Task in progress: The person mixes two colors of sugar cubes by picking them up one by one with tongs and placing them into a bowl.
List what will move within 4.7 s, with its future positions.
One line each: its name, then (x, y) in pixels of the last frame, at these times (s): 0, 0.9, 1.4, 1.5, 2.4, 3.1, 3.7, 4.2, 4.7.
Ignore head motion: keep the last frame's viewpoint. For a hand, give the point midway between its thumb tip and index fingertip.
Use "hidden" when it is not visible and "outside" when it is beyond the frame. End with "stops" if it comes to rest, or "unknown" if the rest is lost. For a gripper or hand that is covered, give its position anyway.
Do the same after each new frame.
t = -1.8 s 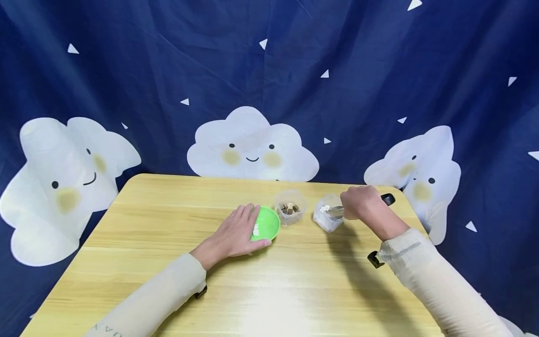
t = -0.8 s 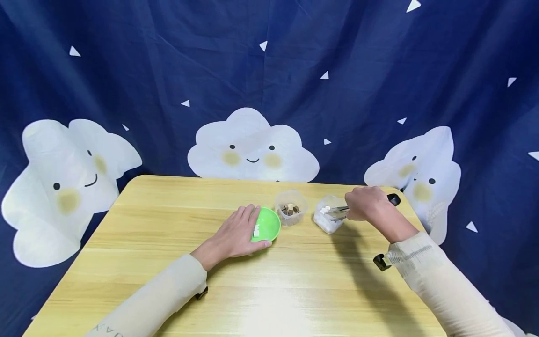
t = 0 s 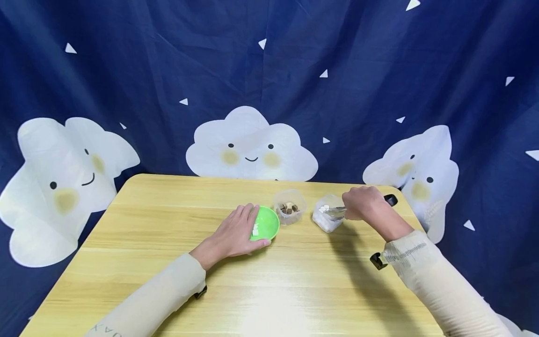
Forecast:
metal tongs with black loop handle: (342, 213) (347, 202) (338, 207) (338, 206) (335, 207) (338, 206) (348, 205) (358, 209) (361, 214)
right hand: (353, 214) (357, 204) (351, 201) (351, 201) (348, 200) (353, 200) (365, 204) (365, 212) (364, 220)

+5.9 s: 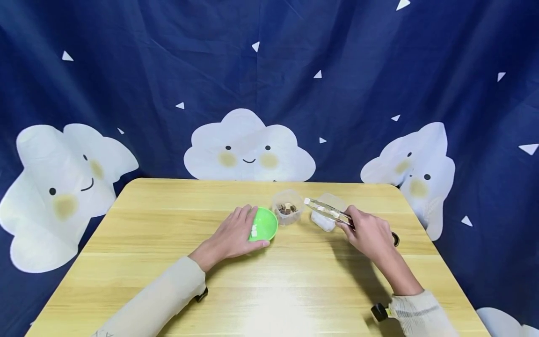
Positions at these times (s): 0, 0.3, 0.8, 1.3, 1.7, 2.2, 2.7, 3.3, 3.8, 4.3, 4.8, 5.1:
metal tongs with black loop handle: (342, 217) (334, 220) (320, 223) (320, 236) (318, 243) (316, 245) (321, 235) (306, 230) (311, 220) (322, 205) (314, 196) (307, 196)
white sugar cube: (307, 201) (297, 205) (284, 225) (282, 239) (282, 239) (283, 238) (285, 225) (271, 223) (256, 228) stops
right hand: (343, 222) (335, 225) (320, 230) (315, 238) (315, 246) (316, 250) (319, 241) (305, 236) (308, 226) (323, 207) (322, 191) (315, 188)

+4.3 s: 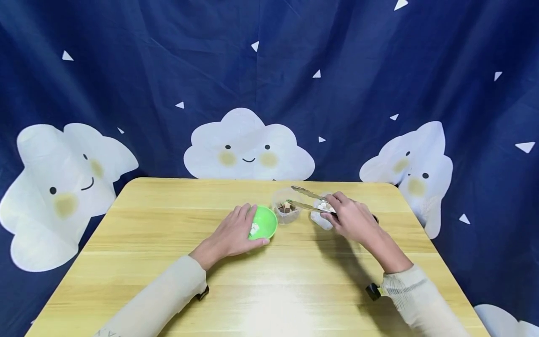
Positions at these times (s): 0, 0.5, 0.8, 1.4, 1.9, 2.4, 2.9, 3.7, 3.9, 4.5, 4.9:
metal tongs with black loop handle: (322, 204) (313, 195) (306, 194) (295, 201) (292, 201) (292, 202) (292, 202) (298, 199) (301, 198) (298, 200) (302, 195)
right hand: (322, 205) (321, 190) (315, 186) (305, 189) (303, 190) (301, 192) (303, 193) (310, 191) (312, 192) (308, 193) (315, 190)

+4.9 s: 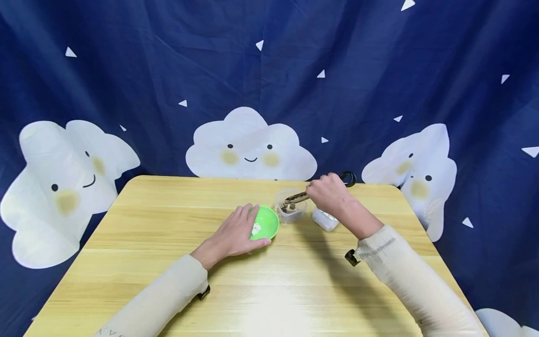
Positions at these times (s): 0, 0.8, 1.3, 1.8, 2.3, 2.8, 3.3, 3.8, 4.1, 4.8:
metal tongs with black loop handle: (305, 196) (310, 198) (309, 203) (301, 209) (300, 212) (299, 215) (300, 216) (304, 209) (308, 203) (308, 198)
brown sugar cube: (286, 201) (286, 201) (281, 204) (274, 211) (271, 215) (272, 217) (261, 227) stops
right hand: (318, 191) (319, 200) (316, 205) (307, 210) (305, 213) (304, 215) (304, 216) (309, 210) (313, 205) (321, 197)

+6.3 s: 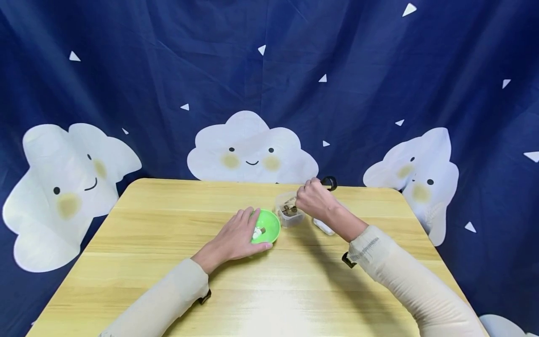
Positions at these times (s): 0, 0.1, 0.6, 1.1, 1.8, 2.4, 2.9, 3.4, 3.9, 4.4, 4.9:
metal tongs with black loop handle: (296, 202) (295, 202) (293, 203) (292, 201) (294, 200) (307, 198) (312, 201) (312, 213) (308, 224) stops
brown sugar cube: hidden hidden hidden hidden (287, 203) (291, 202) (286, 203) (279, 212) (275, 222) (275, 223) (264, 234)
right hand: (307, 196) (308, 197) (304, 197) (302, 194) (304, 193) (318, 193) (320, 201) (315, 215) (312, 227) stops

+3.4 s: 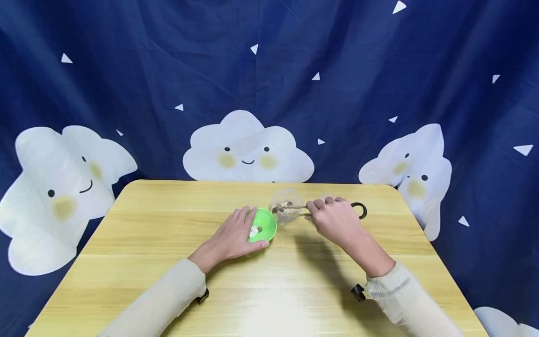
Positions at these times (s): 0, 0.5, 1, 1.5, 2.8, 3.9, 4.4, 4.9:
metal tongs with black loop handle: (307, 211) (303, 221) (304, 222) (305, 219) (317, 204) (301, 198) (295, 199) (290, 199)
brown sugar cube: (275, 211) (270, 221) (271, 221) (260, 233) stops
right hand: (309, 213) (307, 224) (308, 225) (308, 223) (318, 208) (311, 195) (304, 192) (300, 193)

